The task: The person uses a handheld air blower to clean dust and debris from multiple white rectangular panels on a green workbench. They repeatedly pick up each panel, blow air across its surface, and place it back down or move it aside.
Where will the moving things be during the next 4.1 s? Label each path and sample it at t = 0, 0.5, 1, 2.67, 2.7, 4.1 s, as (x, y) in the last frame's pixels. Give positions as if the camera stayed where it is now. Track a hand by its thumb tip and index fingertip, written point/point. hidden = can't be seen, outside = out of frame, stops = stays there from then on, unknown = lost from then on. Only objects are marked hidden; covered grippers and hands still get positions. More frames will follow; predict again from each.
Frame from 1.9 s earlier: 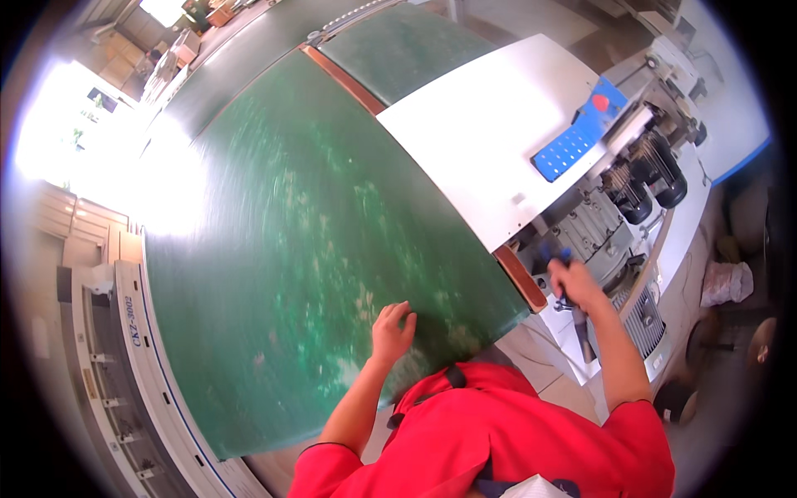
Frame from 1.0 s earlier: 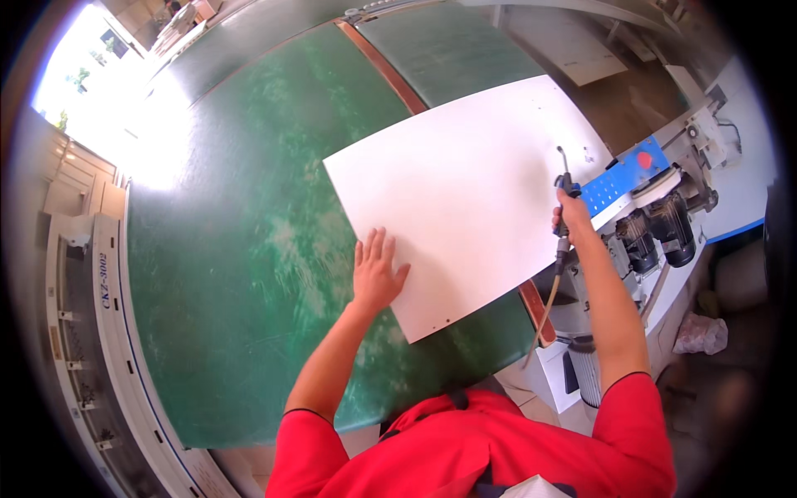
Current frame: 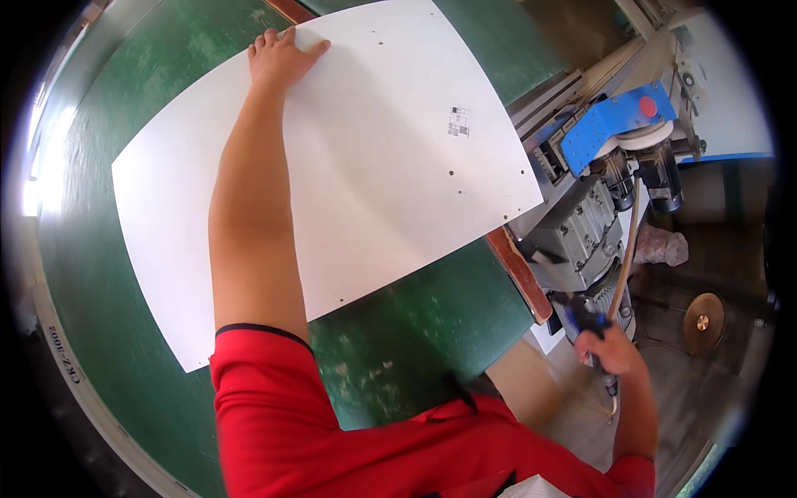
black and blue air blow gun: (585, 324) (569, 318) (469, 242) (482, 346) (482, 345) (487, 356)
white rectangular panel: (330, 171) (277, 249) (256, 379) (81, 287) stops
left hand: (325, 45)/(289, 27) (257, 126)/(222, 106) (393, 235)/(354, 196) (335, 329)/(306, 317) (332, 329)/(304, 318) (319, 328)/(292, 316)
right hand: (581, 335)/(583, 345) (553, 326)/(548, 324) (462, 263)/(470, 270) (476, 352)/(478, 361) (477, 352)/(479, 361) (488, 363)/(489, 371)

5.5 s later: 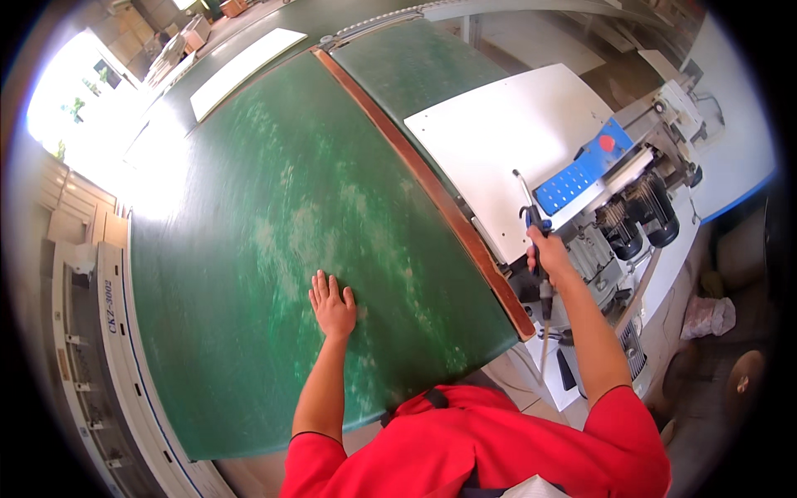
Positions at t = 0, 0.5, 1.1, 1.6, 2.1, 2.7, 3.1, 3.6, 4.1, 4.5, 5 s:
black and blue air blow gun: (534, 224) (468, 173) (557, 268) (568, 318) (501, 199) (521, 286) (522, 319) (503, 338) (456, 348) (456, 420) (472, 414)
white rectangular panel: (511, 147) (511, 147) (431, 204) (412, 207) (361, 229) (338, 244) (317, 267) (297, 307) (212, 302) (197, 299) (185, 168)
left hand: (345, 289)/(330, 277) (333, 246)/(318, 235) (368, 160)/(349, 148) (357, 148)/(336, 138) (302, 199)/(282, 192) (392, 151)/(368, 135) (428, 203)/(399, 177) (447, 322)/(428, 296) (289, 392)/(266, 378) (251, 330)/(248, 344) (246, 273)/(244, 280)
right hand: (531, 227)/(530, 245) (460, 175)/(464, 187) (553, 268)/(548, 276) (561, 322)/(556, 336) (497, 204)/(502, 216) (516, 289)/(518, 309) (513, 324)/(513, 336) (493, 344)/(494, 357) (453, 358)/(459, 368) (463, 438)/(452, 427) (478, 432)/(458, 417)

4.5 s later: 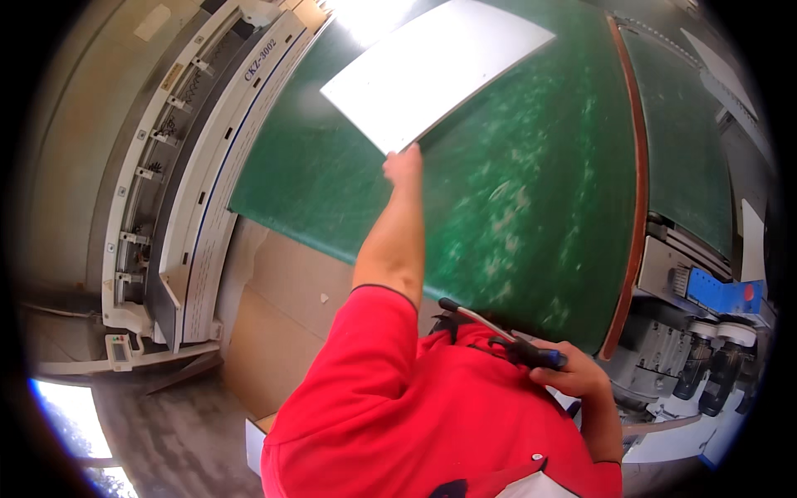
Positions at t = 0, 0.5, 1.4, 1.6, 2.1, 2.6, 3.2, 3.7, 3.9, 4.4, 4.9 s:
black and blue air blow gun: (538, 356) (566, 359) (602, 321) (672, 321) (644, 358) (610, 367) (643, 370) (630, 355) (601, 349) (593, 347) (574, 346)
white rectangular panel: (433, 68) (716, 55) stops
white rectangular panel: (752, 243) (752, 243) (752, 243) (752, 243) (752, 243) (752, 243) (674, 141) (615, 149) (626, 136) (638, 115) (654, 66)
left hand: (414, 146)/(395, 155) (460, 101)/(446, 106) (501, 154)/(478, 137) (481, 181)/(468, 163) (494, 184)/(486, 165) (517, 154)/(506, 137) (585, 125)/(577, 104) (652, 130)/(646, 109) (647, 132)/(642, 110) (632, 197)/(636, 168) (530, 276)/(547, 241)
right hand: (530, 376)/(524, 360) (563, 377)/(544, 355) (597, 324)/(586, 334) (671, 319)/(660, 328) (641, 354)/(630, 364) (603, 372)/(594, 387) (636, 369)/(621, 384) (622, 351)/(612, 361) (596, 348)/(591, 352) (583, 348)/(578, 347) (561, 350)/(559, 349)

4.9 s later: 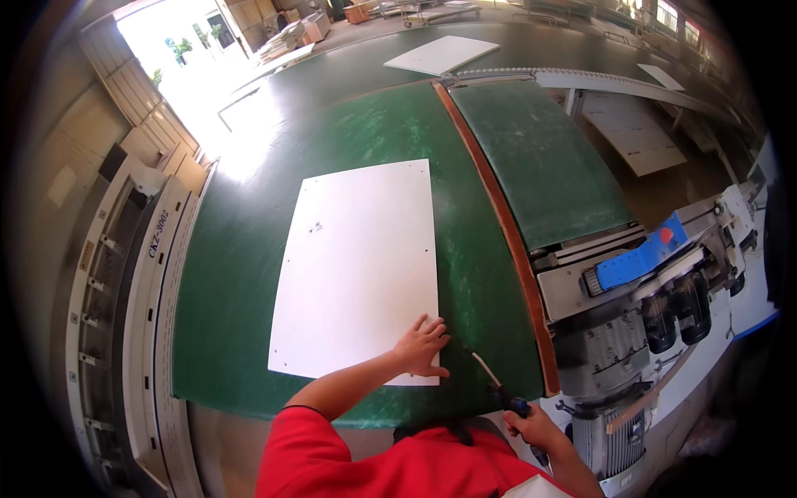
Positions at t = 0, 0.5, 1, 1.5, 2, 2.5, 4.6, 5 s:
black and blue air blow gun: (514, 405) (504, 399) (563, 374) (650, 363) (589, 386) (429, 429) (409, 434) (399, 438)
white rectangular panel: (359, 268) (128, 278) stops
left hand: (446, 372)/(447, 336) (297, 347)/(285, 340) (360, 331)/(345, 319) (401, 328)/(389, 312) (417, 347)/(409, 328) unknown
right hand: (503, 415)/(503, 413) (494, 408)/(497, 412) (556, 375)/(548, 383) (649, 361)/(639, 361) (584, 387)/(574, 385) (424, 436)/(426, 442) (402, 444)/(406, 445) (394, 447)/(398, 451)

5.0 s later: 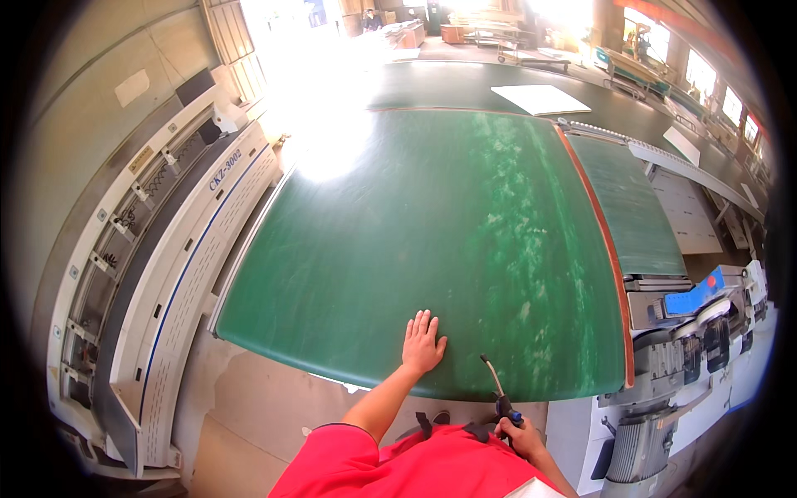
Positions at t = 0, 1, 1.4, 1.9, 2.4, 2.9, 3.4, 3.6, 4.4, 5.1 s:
left hand: (445, 337)/(436, 317) (414, 319)/(408, 309) (409, 309)/(410, 308) (405, 305)/(413, 318) (398, 305)/(402, 312) (403, 306)/(408, 313) (404, 309)/(407, 315) (416, 313)/(419, 319) (424, 340)/(420, 324) (433, 339)/(430, 324)

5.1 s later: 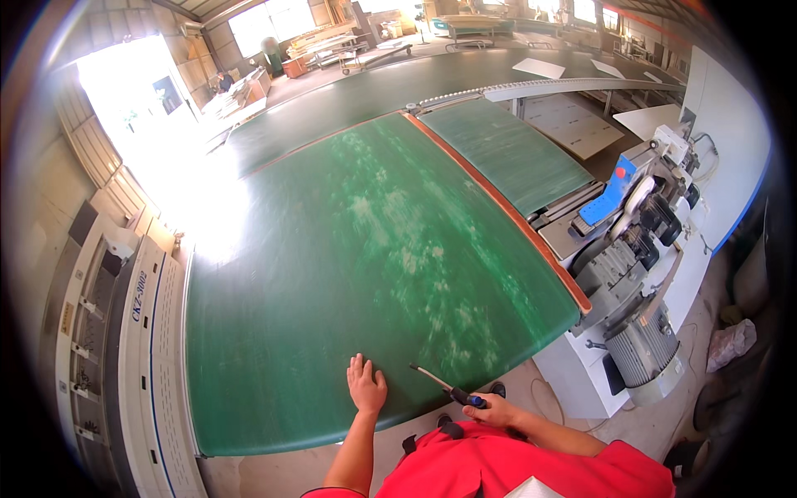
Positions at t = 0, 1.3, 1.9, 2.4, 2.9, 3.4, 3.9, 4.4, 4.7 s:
black and blue air blow gun: (468, 398) (466, 400) (467, 401) (466, 402) (463, 400) (465, 391) (532, 283) (514, 192) (551, 192)
right hand: (464, 410)/(469, 413) (463, 413)/(465, 411) (462, 414)/(464, 410) (462, 414)/(467, 412) (459, 412)/(461, 410) (459, 401)/(467, 405) (528, 285)/(529, 299) (514, 188)/(520, 198) (543, 198)/(549, 209)

